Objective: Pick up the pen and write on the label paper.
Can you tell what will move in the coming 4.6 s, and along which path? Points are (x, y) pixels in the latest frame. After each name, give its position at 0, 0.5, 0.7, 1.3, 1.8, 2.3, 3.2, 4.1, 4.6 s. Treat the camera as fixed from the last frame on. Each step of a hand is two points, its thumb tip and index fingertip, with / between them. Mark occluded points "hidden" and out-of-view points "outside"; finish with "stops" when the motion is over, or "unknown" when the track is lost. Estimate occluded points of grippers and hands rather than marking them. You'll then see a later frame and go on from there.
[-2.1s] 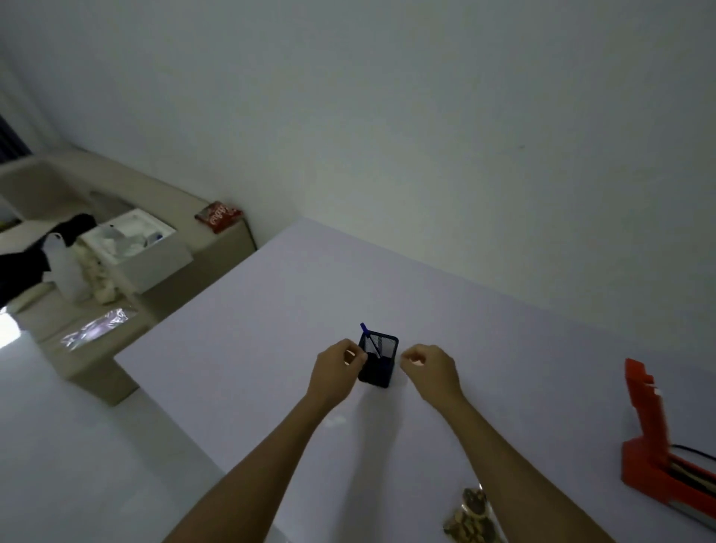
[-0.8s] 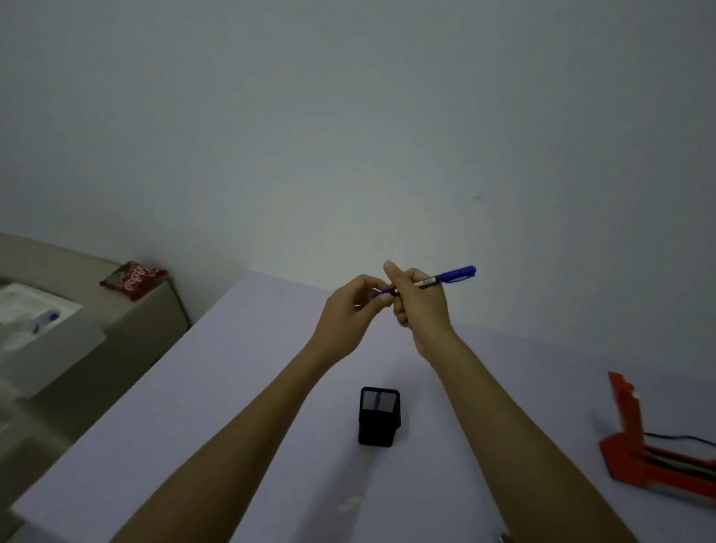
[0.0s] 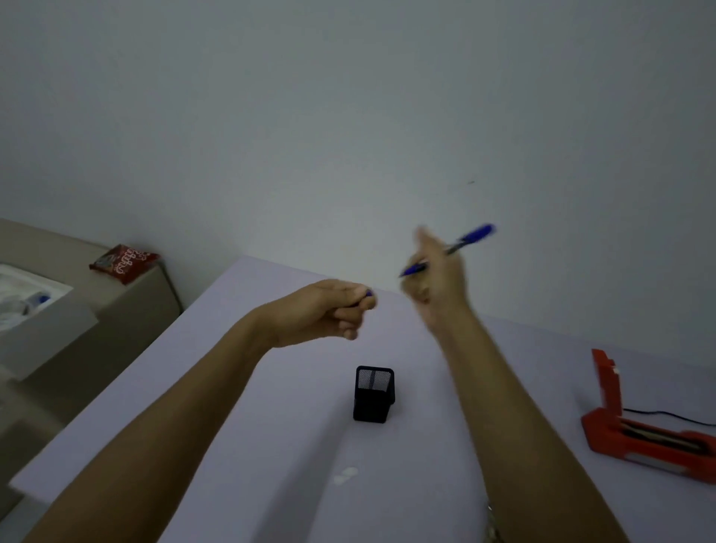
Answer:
blue marker pen: (449, 250) (437, 288) (436, 323) (402, 413) (409, 439) (404, 451) (372, 472) (365, 486) (368, 469)
small blue pen cap: (368, 293) (339, 307) (336, 358) (325, 424) stops
small white label sticker: (345, 475) (345, 475) (345, 475) (345, 475) (354, 473) (356, 472) (357, 462) (354, 467) hidden
left hand: (365, 288)/(361, 307) (344, 308)/(342, 310) (342, 360)/(336, 358) (327, 428)/(327, 416) (357, 478)/(351, 463) (355, 472)/(353, 466) (348, 452)/(352, 448) (342, 489)/(348, 468) (345, 489)/(349, 473)
right hand: (419, 231)/(428, 259) (390, 273)/(387, 277) (387, 318)/(389, 314) (362, 408)/(364, 405) (370, 435)/(372, 431) (368, 441)/(365, 440) (362, 454)/(360, 455) (359, 465)/(358, 460) (346, 436)/(354, 453)

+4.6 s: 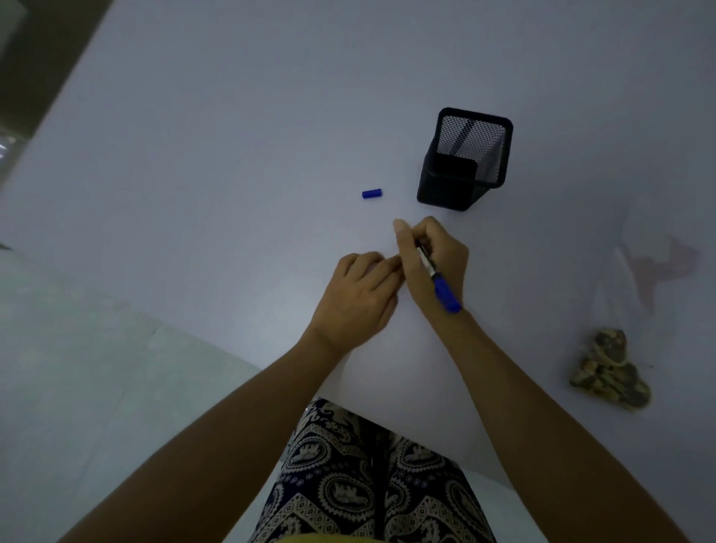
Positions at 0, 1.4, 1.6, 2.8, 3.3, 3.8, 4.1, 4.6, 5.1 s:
blue marker pen: (432, 271) (449, 245) (462, 250) (450, 240) (445, 244) (446, 245) (450, 243) (453, 244) (470, 257)
right hand: (403, 222)/(412, 246) (417, 236)/(423, 252) (418, 229)/(430, 250) (425, 229)/(425, 249) (424, 231)/(423, 252) (427, 231)/(424, 254) (430, 231)/(426, 253) (437, 228)/(433, 250) (436, 229)/(430, 250)

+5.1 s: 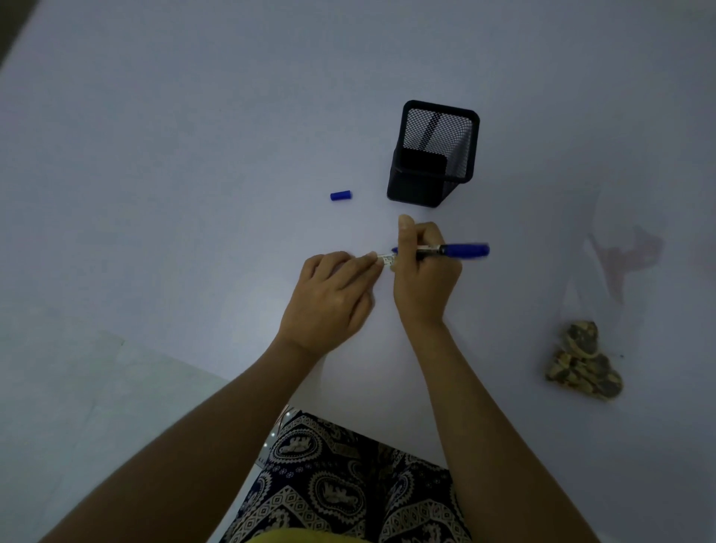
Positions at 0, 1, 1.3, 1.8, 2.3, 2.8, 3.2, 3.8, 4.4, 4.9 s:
blue marker pen: (441, 251) (430, 252) (430, 253) (428, 253) (432, 246) (428, 250) (432, 244) (437, 250) (447, 250) (489, 237)
right hand: (404, 222)/(400, 245) (398, 237)/(404, 252) (399, 238)/(406, 252) (399, 238)/(406, 253) (398, 236)/(406, 249) (396, 237)/(404, 252) (396, 236)/(405, 250) (403, 236)/(411, 253) (413, 235)/(418, 252) (430, 228)/(438, 246)

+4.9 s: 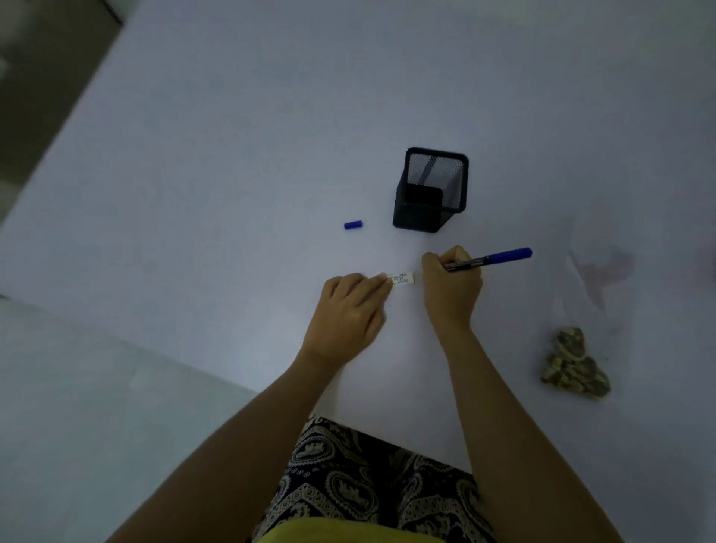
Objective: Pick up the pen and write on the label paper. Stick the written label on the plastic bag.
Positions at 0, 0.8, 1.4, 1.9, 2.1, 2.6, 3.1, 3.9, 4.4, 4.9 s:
blue marker pen: (482, 261) (533, 271) (532, 270) (519, 242) (521, 207) (514, 151) outside (397, 122) (430, 182) (419, 169)
small blue pen cap: (354, 225) (354, 225) (354, 225) (358, 212) (399, 189) (400, 137) (424, 23) (423, 131) (422, 160) (408, 143)
small white label sticker: (401, 279) (393, 274) (389, 275) stops
left hand: (379, 304)/(385, 280) (388, 268)/(387, 268) (379, 265)/(380, 260) (354, 214)/(360, 212) (394, 190)/(406, 181) (391, 130)/(411, 122) outside (370, 80)/(372, 80) (430, 158)/(436, 147) (371, 174)/(375, 167)
right hand: (432, 254)/(439, 270) (468, 246)/(484, 276) (467, 246)/(482, 276) (467, 225)/(456, 225) (464, 190)/(460, 185) (450, 123)/(444, 121) outside (545, 91)/(528, 123) (453, 179)/(452, 189) (446, 214)/(447, 213)

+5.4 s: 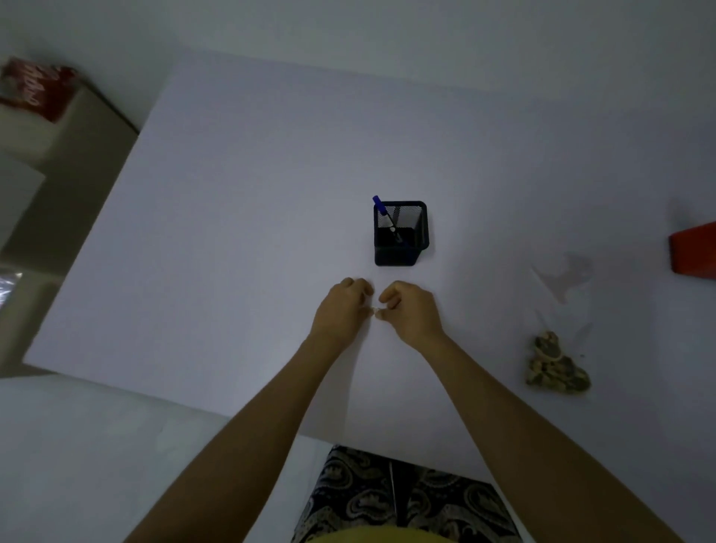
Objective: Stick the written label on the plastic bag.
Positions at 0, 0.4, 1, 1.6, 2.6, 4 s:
small white label sticker: (374, 311) (375, 312) (375, 318) (440, 72) outside (605, 19)
left hand: (369, 306)/(369, 289) (366, 304)/(366, 301) (368, 307)/(374, 293) (412, 68)/(417, 31) outside outside/(564, 17)
right hand: (378, 315)/(382, 304) (379, 313)/(378, 302) (378, 312)/(378, 299) (463, 70)/(442, 84) outside (593, 22)/(564, 22)

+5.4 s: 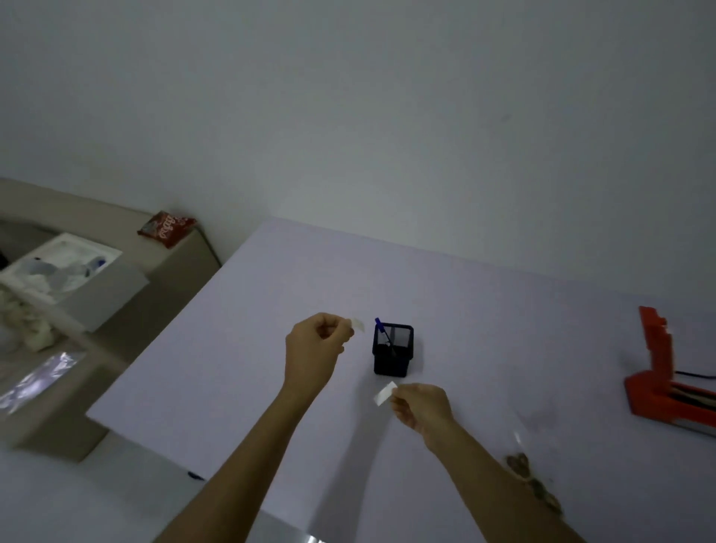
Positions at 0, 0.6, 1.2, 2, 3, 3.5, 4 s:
small white label sticker: (357, 325) (351, 353) (473, 358) (546, 410) (529, 423) stops
white label backing strip: (385, 393) (373, 428) stops
left hand: (343, 322)/(349, 328) (342, 349)/(343, 357) (466, 363)/(475, 361) (538, 403)/(536, 404) (517, 414)/(516, 415) (517, 413)/(509, 402) (509, 451)/(516, 427)
right hand: (395, 397)/(394, 396) (386, 391)/(392, 382) (479, 354)/(469, 358) (558, 415)/(550, 415) (540, 424)/(541, 429) (533, 424)/(545, 431) (547, 425)/(542, 426)

